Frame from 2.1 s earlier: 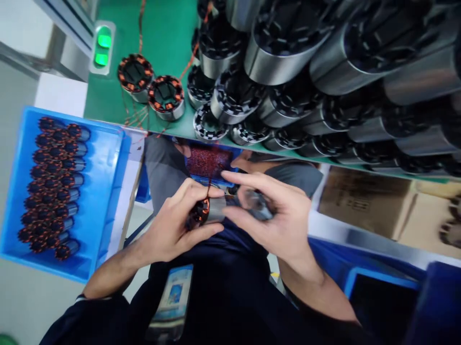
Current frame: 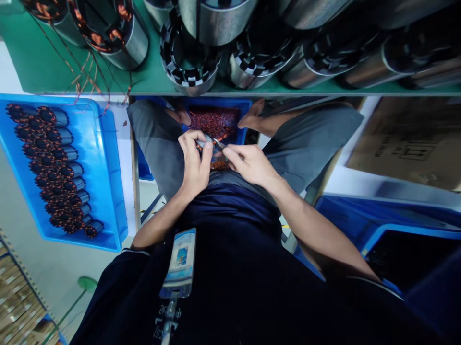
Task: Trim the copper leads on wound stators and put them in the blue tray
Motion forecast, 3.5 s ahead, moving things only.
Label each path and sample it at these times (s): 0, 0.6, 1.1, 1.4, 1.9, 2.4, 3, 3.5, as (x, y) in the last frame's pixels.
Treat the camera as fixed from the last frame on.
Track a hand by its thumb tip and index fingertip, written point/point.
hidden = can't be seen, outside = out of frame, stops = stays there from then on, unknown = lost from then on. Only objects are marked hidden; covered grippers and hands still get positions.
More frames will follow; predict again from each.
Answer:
blue-handled wire cutters: (226, 153) (232, 142) (265, 183) (265, 188) (259, 189) (263, 185) (255, 182) (240, 158)
copper-wound stator: (207, 150) (210, 156) (224, 171) (214, 168) (215, 172) (221, 179) (221, 183) (217, 168)
left hand: (209, 143)/(204, 143) (220, 167)/(215, 144) (218, 179)/(228, 147) (216, 181)/(219, 144) (220, 198)/(210, 147) (235, 203)/(223, 159) (217, 170)/(220, 163) (213, 153)/(209, 156)
right hand: (220, 148)/(219, 163) (214, 160)/(214, 155) (233, 196)/(229, 179) (256, 189)/(234, 165) (247, 188)/(226, 170) (249, 184)/(235, 150) (247, 182)/(225, 160) (238, 166)/(221, 144)

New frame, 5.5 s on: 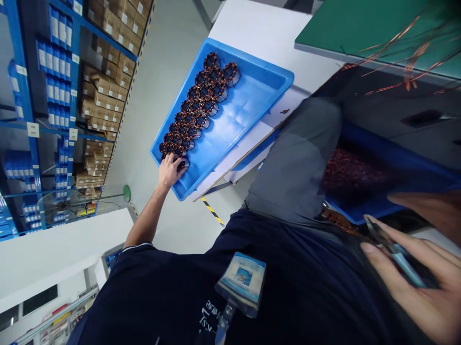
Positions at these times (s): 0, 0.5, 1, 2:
blue-handled wire cutters: hidden (387, 258) outside hidden
copper-wound stator: (180, 165) hidden hidden (405, 211)
left hand: (187, 167)/(185, 161) (328, 78)/(331, 4) outside unknown

